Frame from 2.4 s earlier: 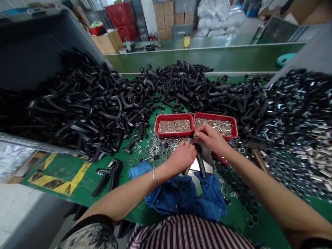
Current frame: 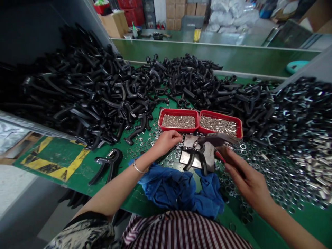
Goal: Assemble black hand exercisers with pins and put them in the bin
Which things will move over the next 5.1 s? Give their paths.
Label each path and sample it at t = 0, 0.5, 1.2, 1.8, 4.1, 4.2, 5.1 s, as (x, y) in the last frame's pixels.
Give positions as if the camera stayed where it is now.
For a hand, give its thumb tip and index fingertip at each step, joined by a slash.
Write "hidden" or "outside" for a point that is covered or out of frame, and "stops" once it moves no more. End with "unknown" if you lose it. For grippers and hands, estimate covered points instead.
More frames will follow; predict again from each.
wooden-handled hammer: (230, 160) (239, 162) (233, 163) (237, 159) hidden hidden (290, 189)
black hand exerciser: (196, 154) (197, 154) (197, 154) (198, 155) (111, 163) stops
black T-shaped exerciser handle: hidden hidden hidden hidden (121, 127) (120, 129) (148, 129)
left hand: (181, 140)/(183, 141) (197, 140)/(198, 141) (199, 140)/(197, 142) (202, 147)/(198, 143) (129, 130)/(130, 127) (120, 125)/(122, 122) (157, 133)/(153, 130)
right hand: (224, 170)/(220, 151) (233, 166)/(234, 151) (228, 165)/(228, 152) (232, 164)/(229, 148) (226, 152)/(231, 154) (229, 151)/(232, 151) (227, 153)/(224, 152)

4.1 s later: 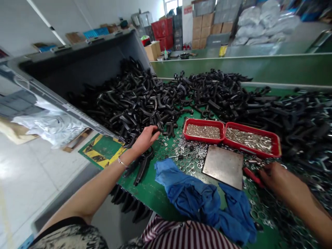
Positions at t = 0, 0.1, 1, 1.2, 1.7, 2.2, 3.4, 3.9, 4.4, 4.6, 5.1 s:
black T-shaped exerciser handle: (154, 131) (154, 132) (175, 135) (193, 143) (238, 155) (231, 159) (236, 170) (215, 155) (230, 163) (231, 167) (237, 174)
adjusting screw with metal sleeve: hidden hidden hidden (260, 163) (257, 156) (245, 163) (244, 162) (215, 140) (226, 154) (228, 156) (237, 167)
left hand: (160, 134)/(161, 132) (154, 130)/(155, 127) (183, 139)/(179, 136) (201, 144)/(198, 143) (251, 159)/(246, 156) (241, 164)/(237, 162) (246, 177)/(238, 164) (224, 146)/(223, 148) (236, 157)/(237, 161) (237, 160)/(236, 161) (243, 171)/(243, 172)
right hand: (258, 169)/(266, 173) (263, 168)/(267, 170) (260, 170)/(257, 169) (258, 165)/(260, 166) (265, 153)/(268, 161) (250, 165)/(248, 162) (245, 161)/(244, 160) (256, 193)/(255, 194) (256, 173)/(253, 171) (244, 169)/(238, 168) (243, 181)/(244, 176)

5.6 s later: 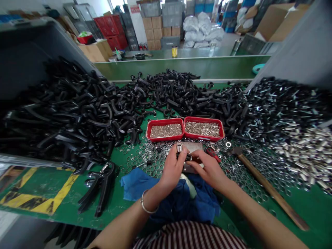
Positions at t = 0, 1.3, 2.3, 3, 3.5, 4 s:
black T-shaped exerciser handle: (184, 158) (192, 155) (195, 155) (197, 151) (196, 148) (199, 148)
adjusting screw with metal sleeve: (179, 148) (189, 144) (191, 140) (195, 140) stops
left hand: (186, 149)/(188, 151) (198, 145)/(197, 149) (196, 138)/(199, 142) (199, 140)/(200, 141) stops
right hand: (190, 162)/(191, 161) (197, 158)/(196, 162) (224, 148)/(222, 145) (204, 153)/(201, 151) (201, 145)/(196, 157) (196, 154)/(201, 154)

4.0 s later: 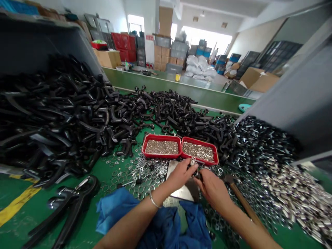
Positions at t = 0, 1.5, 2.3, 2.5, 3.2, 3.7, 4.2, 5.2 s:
wooden-handled hammer: (242, 201) (242, 201) (244, 201) (243, 203) (237, 210) (213, 195) (211, 185) (211, 185)
black T-shaped exerciser handle: (196, 173) (182, 189) (180, 183) (180, 183) (182, 187) (182, 187) (190, 197) (191, 188)
adjusting screw with metal sleeve: (193, 163) hidden (191, 182) (191, 182) (191, 182) hidden hidden hidden
left hand: (197, 166)/(196, 168) (198, 179)/(196, 174) (192, 149)/(192, 149) (195, 147)/(196, 147) (189, 178)/(185, 178) (185, 199)/(188, 171) (202, 223)/(194, 184) (166, 121)/(167, 120)
right hand: (194, 180)/(197, 180) (209, 212)/(202, 214) (243, 204)/(240, 195) (237, 199)/(236, 192) (227, 204)/(229, 213) (206, 195)/(205, 200) (200, 190)/(196, 188) (201, 174)/(195, 175)

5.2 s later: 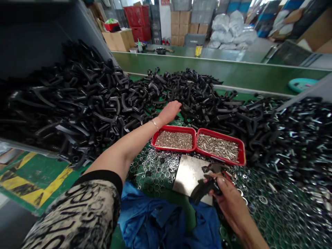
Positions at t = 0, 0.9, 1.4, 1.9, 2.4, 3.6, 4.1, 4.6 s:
black T-shaped exerciser handle: (204, 188) (222, 207) (210, 195) (209, 197) (202, 223) (191, 189) stops
black hooked exerciser handle: hidden (207, 164) (197, 173) (203, 175) (198, 199) (186, 177) (186, 177) (189, 177)
left hand: (180, 108)/(181, 106) (215, 170)/(215, 170) (204, 171)/(207, 177) (210, 178)/(206, 177) (211, 230)/(201, 193) (207, 141)/(205, 143) (190, 162)/(193, 162) (194, 176)/(195, 175)
right hand: (219, 177)/(211, 176) (228, 189)/(221, 185) (215, 178)/(217, 185) (217, 182)/(216, 189) (209, 208)/(201, 204) (216, 140)/(215, 141) (214, 190)/(213, 193) (212, 176)/(212, 178)

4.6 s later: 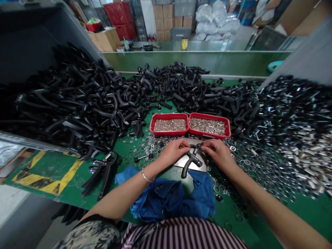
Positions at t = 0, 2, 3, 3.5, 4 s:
wooden-handled hammer: hidden (258, 168) (241, 158) (227, 150) (227, 150)
black T-shaped exerciser handle: (188, 163) (186, 151) (184, 156) (184, 156) (185, 160)
black hooked exerciser handle: (186, 151) (195, 159) stops
left hand: (189, 149)/(190, 148) (188, 155)/(188, 138) (163, 124)/(164, 125) (179, 136)/(177, 137) (189, 149)/(187, 150)
right hand: (204, 147)/(204, 149) (250, 151)/(250, 147) (209, 135)/(212, 134) (177, 125)/(178, 126) (190, 137)/(191, 138)

